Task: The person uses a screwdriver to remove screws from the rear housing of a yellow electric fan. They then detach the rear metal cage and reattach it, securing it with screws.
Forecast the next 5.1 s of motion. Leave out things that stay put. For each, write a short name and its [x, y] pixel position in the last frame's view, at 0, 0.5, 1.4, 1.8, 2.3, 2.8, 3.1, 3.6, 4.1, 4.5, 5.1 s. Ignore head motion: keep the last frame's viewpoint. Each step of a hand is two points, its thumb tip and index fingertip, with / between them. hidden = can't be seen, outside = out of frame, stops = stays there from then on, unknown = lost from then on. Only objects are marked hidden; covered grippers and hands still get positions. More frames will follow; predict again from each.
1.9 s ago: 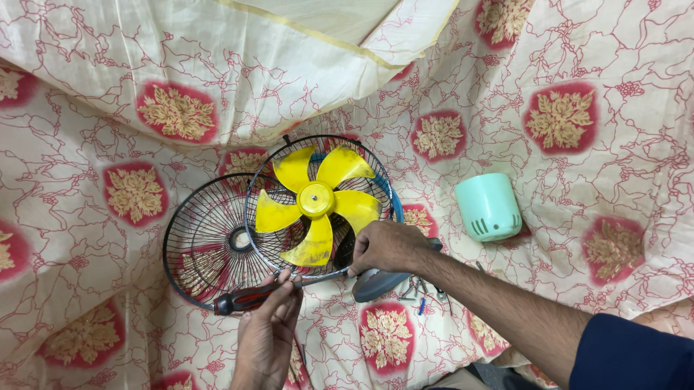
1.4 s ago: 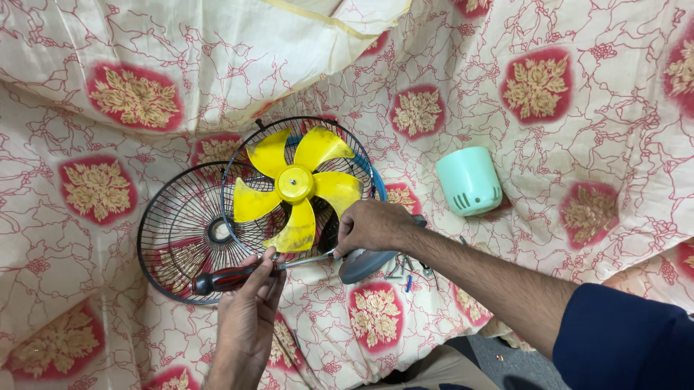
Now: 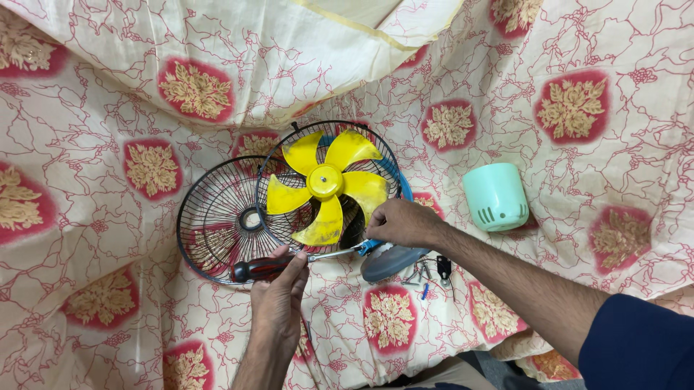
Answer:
screwdriver with red and black handle: [293, 261] [294, 260] [295, 268] [297, 264] [296, 262] [301, 272] [291, 278] [407, 223] [458, 247] [446, 250] [463, 222]
yellow-bladed fan with wire cage and stand: [325, 182] [326, 183] [328, 182] [327, 184] [323, 184] [324, 184] [325, 186] [326, 183] [330, 182] [330, 183] [341, 192]
left hand: [300, 258]/[285, 248] [265, 244]/[280, 244] [279, 278]/[280, 270] [284, 280]/[285, 271] [287, 270]/[279, 266] [289, 291]/[285, 272] [283, 298]/[289, 280] [401, 255]/[397, 224] [284, 226]/[256, 218] [289, 241]/[293, 239] [317, 260]/[319, 257]
right hand: [369, 237]/[378, 236] [373, 247]/[377, 240] [373, 248]/[378, 241] [374, 248]/[378, 241] [375, 248]/[379, 241] [375, 246]/[378, 240] [368, 230]/[374, 229] [398, 228]/[382, 237] [431, 237]/[435, 245] [409, 233]/[426, 241] [434, 217]/[446, 222]

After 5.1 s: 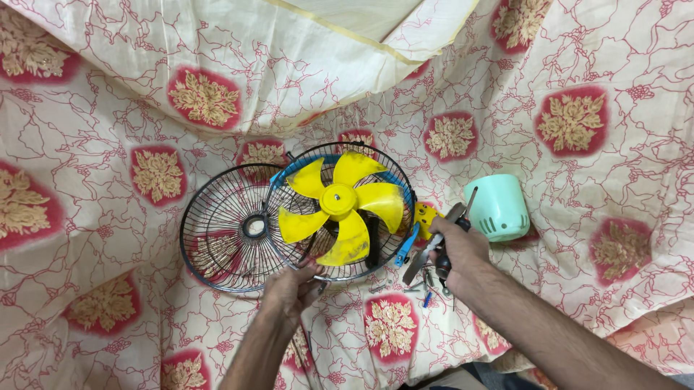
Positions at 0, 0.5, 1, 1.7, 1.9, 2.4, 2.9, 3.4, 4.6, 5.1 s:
screwdriver with red and black handle: [459, 230] [446, 179] [450, 173] [417, 250] [414, 251] [413, 251] [407, 254] [410, 253] [426, 251] [454, 255]
yellow-bladed fan with wire cage and stand: [338, 200] [329, 217] [334, 214] [339, 213] [338, 218] [338, 224] [332, 224] [333, 229] [333, 233] [345, 256]
left hand: [314, 268]/[316, 265] [361, 290]/[364, 293] [344, 289]/[342, 305] [267, 257]/[255, 207] [265, 249]/[256, 218] [259, 243]/[252, 231] [249, 247]/[246, 227] [248, 239]/[249, 229] [249, 251]/[240, 242] [259, 292]/[256, 284]
right hand: [431, 225]/[442, 229] [424, 180]/[429, 176] [424, 181]/[432, 180] [393, 260]/[412, 244] [392, 260]/[409, 245] [391, 263]/[398, 255] [386, 273]/[387, 265] [390, 273]/[390, 266] [416, 257]/[413, 260] [447, 261]/[447, 260]

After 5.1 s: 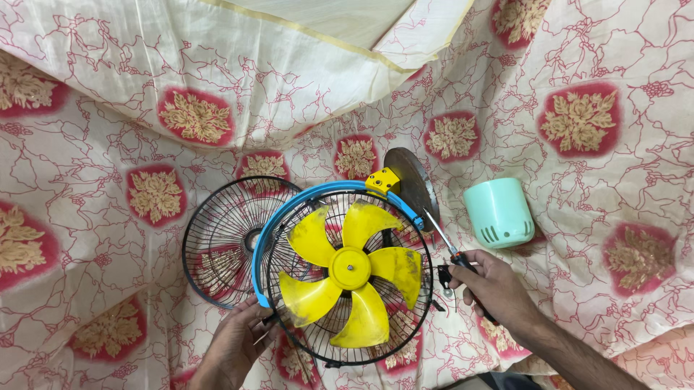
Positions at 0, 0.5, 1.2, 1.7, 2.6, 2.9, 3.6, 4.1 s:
screwdriver with red and black handle: [460, 262] [464, 275] [451, 251] [443, 242] [440, 252] stops
yellow-bladed fan with wire cage and stand: [349, 268] [345, 266] [346, 269] [341, 275] stops
left hand: [264, 309]/[262, 300] [330, 249]/[307, 215] [403, 220]/[393, 199] [388, 214]/[380, 194] stops
right hand: [452, 270]/[454, 267] [459, 281]/[458, 282] [446, 260]/[458, 261] [437, 250]/[448, 248] [437, 236]/[425, 261] [432, 238]/[431, 258] [439, 236]/[430, 253] [436, 242]/[435, 262]

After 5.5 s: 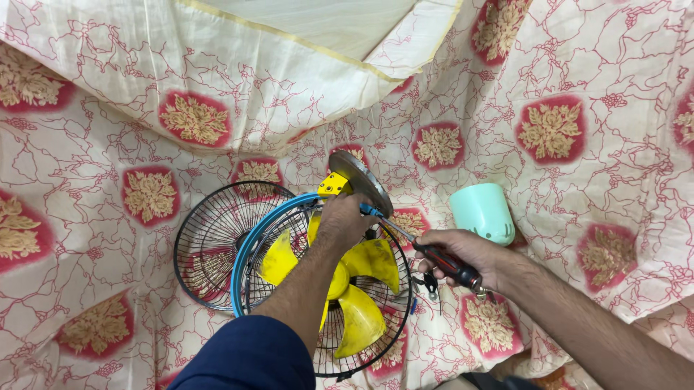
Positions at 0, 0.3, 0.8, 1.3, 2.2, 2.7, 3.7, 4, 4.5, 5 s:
right hand: [421, 239]/[422, 253] [417, 246]/[425, 262] [418, 245]/[429, 261] [417, 248]/[428, 265] [414, 249]/[424, 268] [429, 233]/[418, 254] [416, 253]/[431, 261] [422, 237]/[425, 257] [424, 236]/[432, 255] [423, 239]/[435, 256]

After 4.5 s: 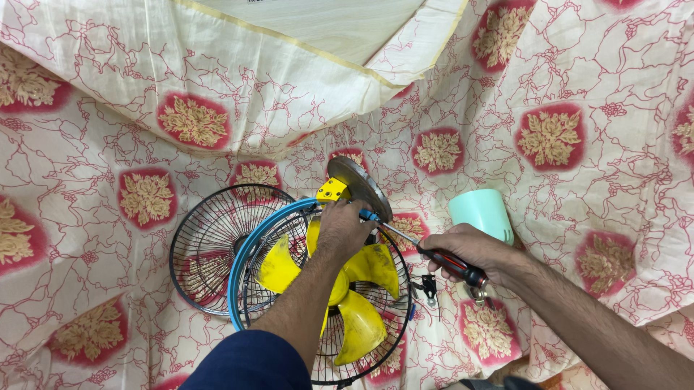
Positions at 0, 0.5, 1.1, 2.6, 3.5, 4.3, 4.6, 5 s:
right hand: [423, 243]/[431, 261] [422, 245]/[434, 263] [425, 262]/[439, 261] [380, 223]/[383, 234] [381, 222]/[384, 233] [378, 223]/[381, 227] [380, 223]/[382, 231] [380, 222]/[383, 232]

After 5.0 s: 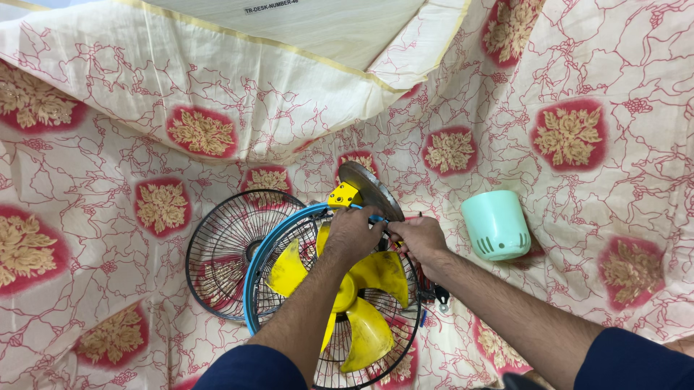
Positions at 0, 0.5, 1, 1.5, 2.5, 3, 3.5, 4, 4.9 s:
left hand: [382, 226]/[378, 216] [383, 226]/[378, 216] [383, 226]/[378, 217] [385, 227]/[380, 217] [387, 229]/[380, 218] [386, 228]/[380, 218] [387, 235]/[378, 211] [383, 236]/[384, 225] [383, 242]/[381, 227]

